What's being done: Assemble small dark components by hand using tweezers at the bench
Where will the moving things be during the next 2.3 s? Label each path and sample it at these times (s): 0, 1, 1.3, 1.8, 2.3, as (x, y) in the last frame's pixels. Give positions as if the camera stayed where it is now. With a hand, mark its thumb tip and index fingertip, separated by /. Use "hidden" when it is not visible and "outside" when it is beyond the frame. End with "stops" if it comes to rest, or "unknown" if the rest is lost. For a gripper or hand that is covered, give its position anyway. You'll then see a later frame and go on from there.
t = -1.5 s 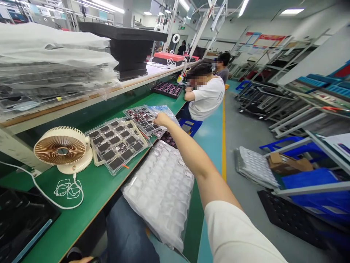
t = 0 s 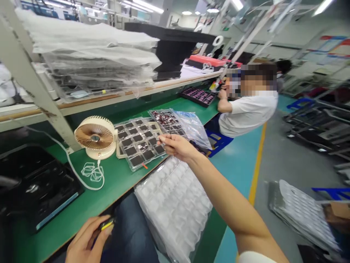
small black watch case: hidden (73, 233) (70, 234) (77, 239) (79, 243)
black tweezers: hidden (104, 222) (99, 228) (87, 230) (90, 239)
tiny dark and silver component: (159, 139) (80, 237) hidden hidden hidden
right hand: (160, 137)/(158, 142) (80, 234)/(88, 243) (74, 237)/(84, 244) (71, 241)/(74, 240) (73, 248)/(75, 247)

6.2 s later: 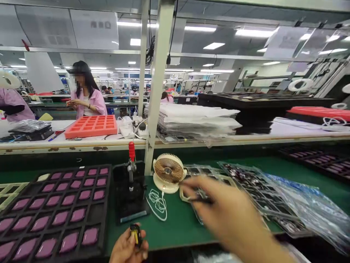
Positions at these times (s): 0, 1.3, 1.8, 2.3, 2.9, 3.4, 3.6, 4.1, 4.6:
small black watch case: hidden (137, 254) (135, 262) outside (133, 261) (134, 262) outside hidden hidden
black tweezers: (200, 200) outside outside outside outside (152, 261) (151, 252) (158, 210) (167, 202)
right hand: (186, 188)/(184, 181) outside/(140, 261) outside outside outside/(139, 256) outside (138, 253)/outside (146, 199)/(147, 215) (155, 192)/(154, 203)

